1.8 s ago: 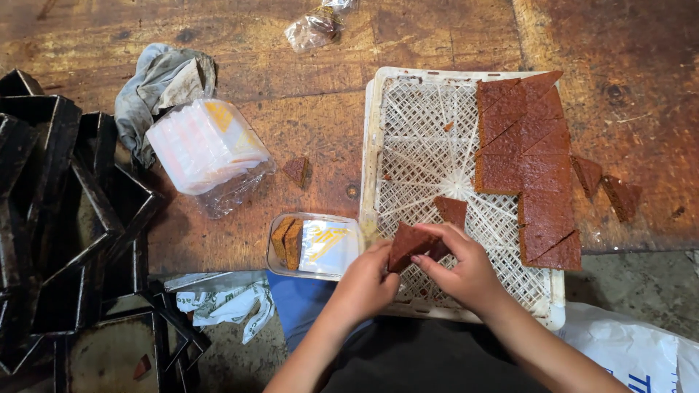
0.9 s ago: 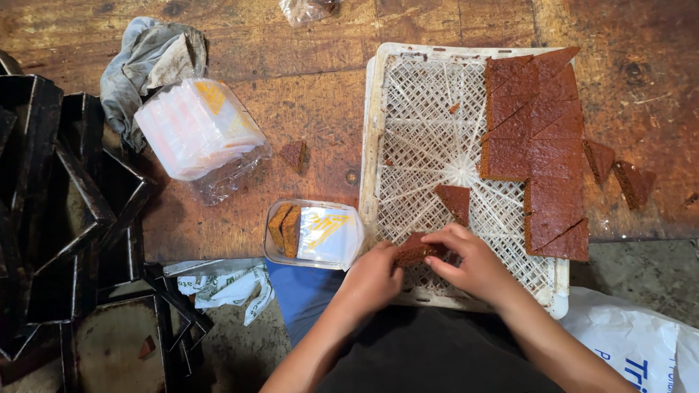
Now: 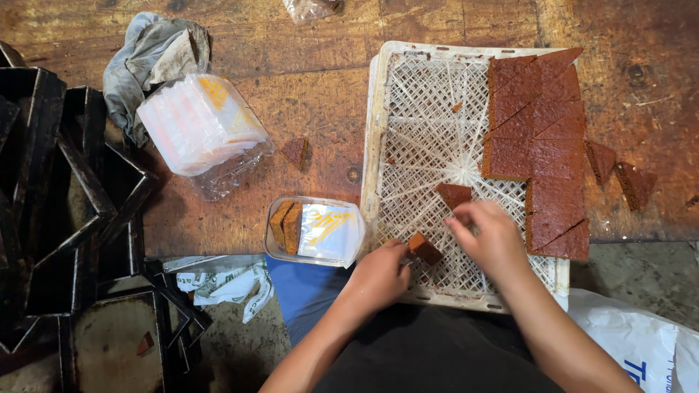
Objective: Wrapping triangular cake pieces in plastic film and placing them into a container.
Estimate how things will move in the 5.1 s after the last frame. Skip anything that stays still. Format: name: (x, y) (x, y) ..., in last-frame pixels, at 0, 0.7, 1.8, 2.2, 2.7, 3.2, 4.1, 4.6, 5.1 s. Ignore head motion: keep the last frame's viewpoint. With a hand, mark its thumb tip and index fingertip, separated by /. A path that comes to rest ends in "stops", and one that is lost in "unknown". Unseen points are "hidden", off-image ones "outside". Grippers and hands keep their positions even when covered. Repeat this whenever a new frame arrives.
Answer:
triangular brown cake piece: (425, 250) (425, 248) (434, 244) (438, 241) (419, 249) (403, 256) hidden hidden hidden
triangular brown cake piece: (453, 195) (476, 196) (423, 238) (491, 150) hidden hidden hidden hidden hidden
triangular brown cake piece: (499, 166) (499, 166) (499, 166) (499, 166) (499, 166) (499, 166) (498, 163) (416, 219) (425, 5)
triangular brown cake piece: (517, 152) (517, 152) (517, 152) (517, 152) (517, 152) (517, 152) (524, 157) (480, 216) (467, 223)
left hand: (404, 266)/(409, 261) (406, 266)/(411, 263) (409, 264)/(424, 222) (367, 245)/(346, 213) (359, 254)/(357, 249) (389, 263)/(405, 217) (354, 256)/(346, 252) (354, 240)/(369, 205) (356, 232)/(347, 218)
right hand: (453, 224)/(453, 217) (487, 210)/(487, 202) (445, 266)/(420, 241) (502, 214)/(495, 166) (436, 258)/(425, 249) (423, 267)/(413, 257) (521, 179)/(517, 144) (443, 248)/(421, 217) (486, 181)/(504, 125)

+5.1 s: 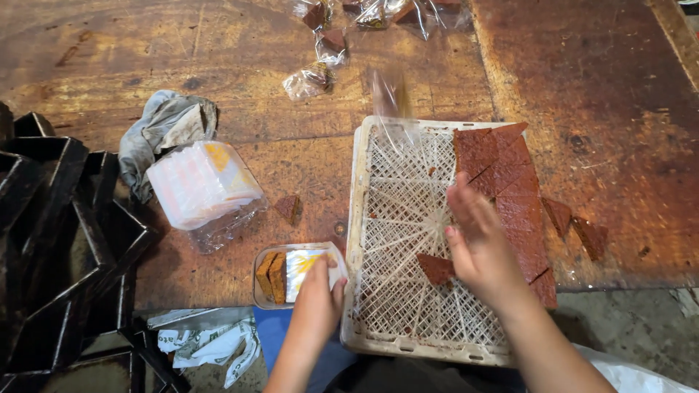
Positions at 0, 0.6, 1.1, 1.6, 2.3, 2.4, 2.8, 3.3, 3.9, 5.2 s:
triangular brown cake piece: (435, 267) (364, 277) (395, 76) hidden hidden hidden hidden hidden hidden hidden
triangular brown cake piece: (470, 166) (470, 166) (470, 166) (450, 212) (390, 271) (436, 254) hidden hidden hidden hidden
triangular brown cake piece: (485, 183) (485, 183) (485, 183) (485, 183) (485, 183) (485, 183) (435, 254) (363, 265) hidden hidden
left hand: (342, 279)/(334, 266) (351, 296)/(371, 260) (346, 283)/(334, 266) (345, 291)/(353, 283) (393, 324)/(418, 304) (358, 291)/(369, 267) (341, 287)/(342, 297) (368, 310)/(392, 268) (338, 293)/(337, 295) (338, 300)/(334, 308)
right hand: (450, 231)/(454, 186) (414, 311)/(372, 283) (432, 213)/(417, 175) (463, 231)/(462, 212) (416, 276)/(395, 266) (432, 249)/(414, 237) (425, 269)/(426, 236) (391, 287)/(394, 276) (447, 161)/(467, 148) (448, 161)/(462, 128)

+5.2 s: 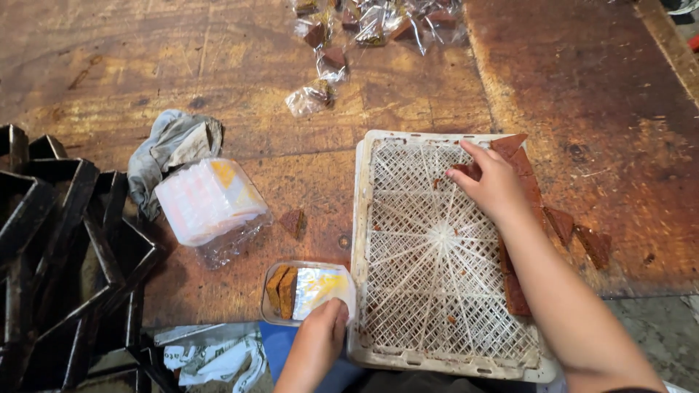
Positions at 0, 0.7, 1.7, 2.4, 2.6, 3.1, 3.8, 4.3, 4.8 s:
triangular brown cake piece: (467, 171) (358, 264) hidden hidden hidden hidden hidden hidden hidden
triangular brown cake piece: (507, 145) (507, 145) (427, 194) (379, 270) (416, 240) hidden hidden hidden hidden
triangular brown cake piece: hidden (519, 161) (519, 161) (519, 161) (478, 187) (394, 242) (368, 291) (381, 312) (381, 306)
left hand: (344, 313)/(340, 322) (369, 310)/(395, 262) (335, 293)/(342, 302) (390, 328)/(411, 298) (352, 292)/(362, 284) (338, 302)/(347, 292) (350, 311)/(351, 284) (357, 306)/(363, 262) (339, 303)/(349, 276)
right hand: (449, 173)/(462, 141) (395, 280)/(390, 273) (422, 211)/(420, 208) (396, 286)/(395, 274) (450, 262)/(412, 230) (427, 244)/(412, 238) (377, 302)/(373, 287) (392, 290)/(392, 275) (383, 318)/(378, 289)

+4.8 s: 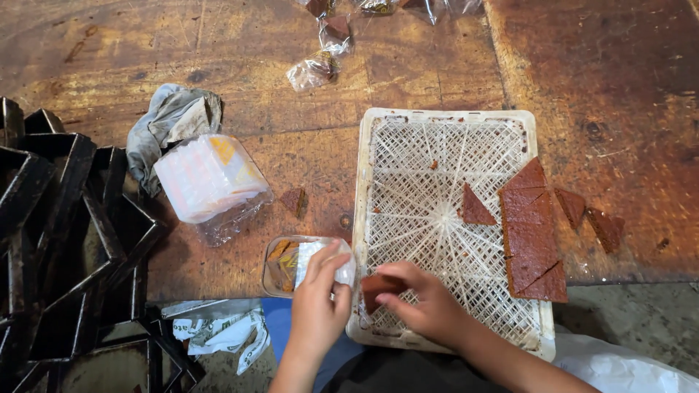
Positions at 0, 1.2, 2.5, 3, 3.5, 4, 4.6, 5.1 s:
triangular brown cake piece: (475, 209) (419, 236) (401, 268) (375, 282) (427, 227) hidden hidden hidden
triangular brown cake piece: (530, 176) (530, 176) (530, 176) (530, 176) (530, 176) (501, 185) (395, 245) (395, 245)
triangular brown cake piece: hidden hidden (532, 213) (532, 213) (532, 213) (532, 213) (532, 213) (467, 214)
left hand: (338, 285)/(349, 258) (345, 283)/(352, 263) (347, 280)/(346, 275) (342, 287)/(363, 258) (355, 278)/(365, 270) (332, 286)/(340, 274) (341, 281)/(343, 295) (334, 282)/(345, 287)
right hand: (382, 301)/(378, 272) (443, 254)/(443, 248) (420, 289)/(401, 265) (406, 302)/(379, 286) (449, 238)/(409, 226) (497, 169)/(519, 177) (528, 185)/(543, 201) (471, 204)/(478, 179)

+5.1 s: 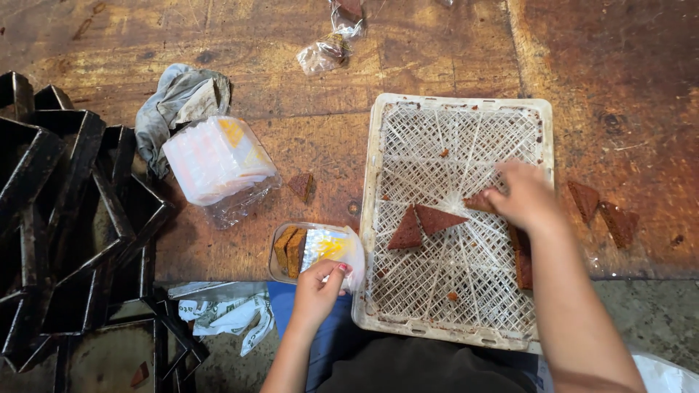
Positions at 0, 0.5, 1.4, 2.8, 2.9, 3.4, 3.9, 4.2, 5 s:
triangular brown cake piece: (406, 231) (406, 231) (406, 231) (406, 231) (406, 231) (406, 231) (406, 231) (406, 231) (398, 252)
triangular brown cake piece: (437, 219) (437, 219) (437, 219) (434, 245) (433, 244) (416, 247) (401, 233) hidden hidden
triangular brown cake piece: (481, 202) (487, 201) (385, 309) hidden hidden hidden hidden hidden hidden
left hand: (342, 267)/(352, 272) (356, 271)/(361, 260) (374, 267)/(380, 228) (348, 285)/(360, 279) (350, 277)/(351, 280) (352, 284)/(369, 255) (363, 265)/(378, 254) (354, 267)/(343, 277) (391, 295)/(410, 275)
right hand: (483, 193)/(492, 168) (481, 218)/(481, 198) (378, 339)/(366, 294) (434, 238)/(431, 221) (441, 239)/(436, 219) (421, 260)/(424, 241) (427, 242)/(389, 222) (413, 232)/(379, 200) (420, 264)/(396, 242)

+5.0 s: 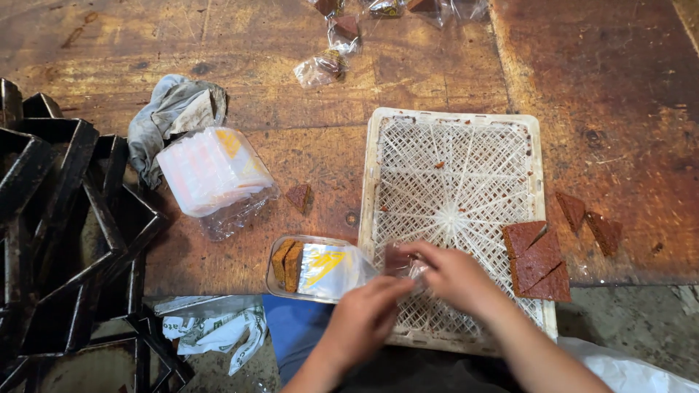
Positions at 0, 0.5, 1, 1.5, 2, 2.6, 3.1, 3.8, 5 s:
triangular brown cake piece: (521, 235) (519, 233) (425, 255) (423, 242) (390, 265) hidden hidden hidden hidden
triangular brown cake piece: (543, 248) (543, 248) (543, 248) (543, 248) (543, 248) (440, 256) (377, 265) hidden hidden
triangular brown cake piece: (529, 273) (522, 273) (504, 253) (504, 253) (504, 253) (504, 253) (504, 253) (463, 255) hidden
triangular brown cake piece: (552, 287) (535, 290) (505, 265) (505, 265) (505, 265) (505, 265) (505, 265) (505, 265) (422, 270)
left hand: (394, 305)/(413, 285) (343, 279)/(324, 267) (330, 283)/(340, 276) (337, 285)/(353, 255) (387, 325)/(419, 299) (348, 275)/(349, 285) (394, 315)/(418, 282) (343, 275)/(340, 295) (423, 332)/(446, 306)
right hand: (420, 274)/(396, 253) (516, 236)/(539, 214) (425, 273)/(424, 229) (437, 272)/(439, 244) (421, 288)/(391, 257) (429, 261)/(430, 257) (413, 282)/(414, 272) (467, 273)/(469, 247) (434, 294)/(435, 278)

